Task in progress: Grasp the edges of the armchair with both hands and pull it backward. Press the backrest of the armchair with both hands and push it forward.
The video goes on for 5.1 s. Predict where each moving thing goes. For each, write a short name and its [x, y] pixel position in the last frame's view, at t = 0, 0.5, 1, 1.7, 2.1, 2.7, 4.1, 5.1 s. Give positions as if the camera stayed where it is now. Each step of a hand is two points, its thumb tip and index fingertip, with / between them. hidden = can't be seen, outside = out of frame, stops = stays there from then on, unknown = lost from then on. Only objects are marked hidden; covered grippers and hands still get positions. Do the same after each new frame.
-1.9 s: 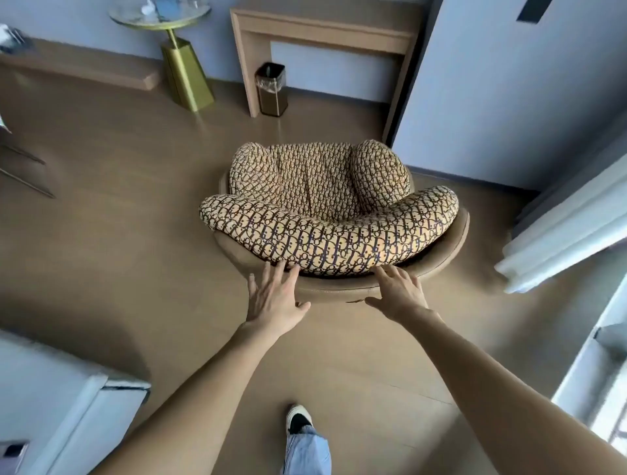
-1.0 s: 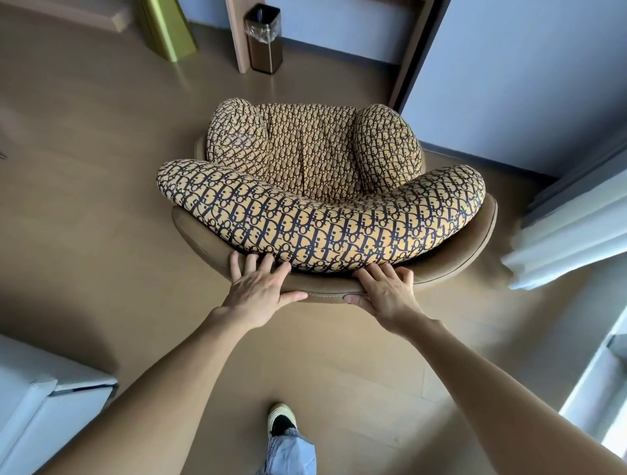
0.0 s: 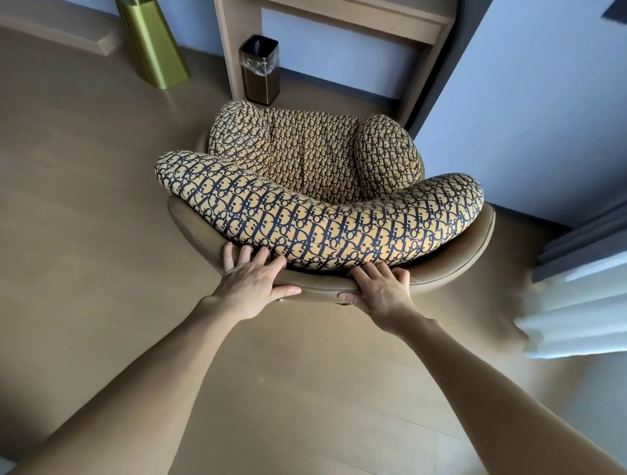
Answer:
patterned armchair: [326, 204] [324, 168] [326, 140] [327, 131] [338, 147] stops
left hand: [300, 288]/[279, 269] [303, 212]/[284, 205] [307, 154]/[290, 153] [316, 128]/[298, 130] [315, 147]/[300, 123] outside outside [213, 89]/[232, 82]
right hand: [340, 293]/[354, 282] [338, 217]/[349, 211] [338, 161]/[347, 157] [344, 132]/[351, 135] [342, 138]/[351, 139] outside [206, 19]/[227, 20] [215, 100]/[229, 93]

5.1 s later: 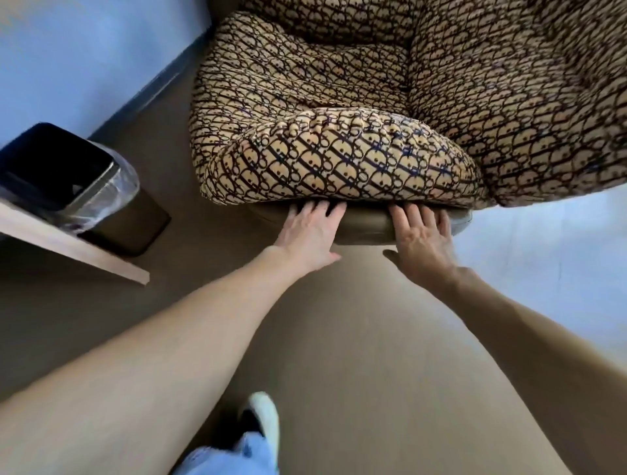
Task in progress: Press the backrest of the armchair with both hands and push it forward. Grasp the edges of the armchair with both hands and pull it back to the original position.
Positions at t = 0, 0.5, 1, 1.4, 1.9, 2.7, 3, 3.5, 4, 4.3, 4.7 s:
patterned armchair: [392, 113] [441, 108] [440, 97] [425, 98] [409, 94] [383, 87] stops
left hand: [339, 257]/[340, 202] [307, 233]/[306, 192] [280, 224]/[284, 186] [248, 220]/[249, 185] [222, 194]/[223, 150] [195, 181]/[196, 123] unknown
right hand: [384, 253]/[395, 208] [347, 242]/[356, 203] [322, 234]/[334, 206] [289, 232]/[301, 206] [256, 203]/[269, 180] [250, 212]/[250, 149] unknown

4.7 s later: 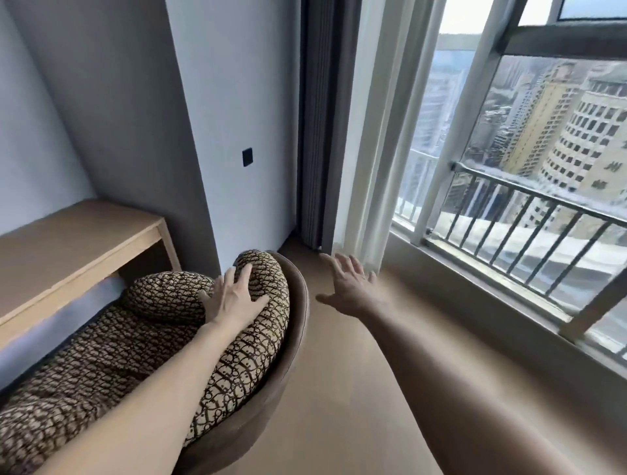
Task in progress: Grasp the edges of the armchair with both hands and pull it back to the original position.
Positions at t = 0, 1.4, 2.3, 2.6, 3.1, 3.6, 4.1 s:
patterned armchair: [171, 367] [171, 367] [197, 380] [186, 379] [176, 374] [151, 363] [141, 366]
left hand: [268, 294]/[249, 264] [291, 333]/[264, 328] [301, 360]/[279, 381] [294, 370]/[275, 393] [280, 363]/[255, 386] [245, 348]/[223, 370] [239, 344]/[218, 367]
right hand: [316, 297]/[323, 252] [310, 325]/[296, 317] [312, 332]/[300, 323] [308, 338]/[297, 328] [294, 333]/[283, 325] [265, 317]/[251, 314] [257, 316]/[246, 311]

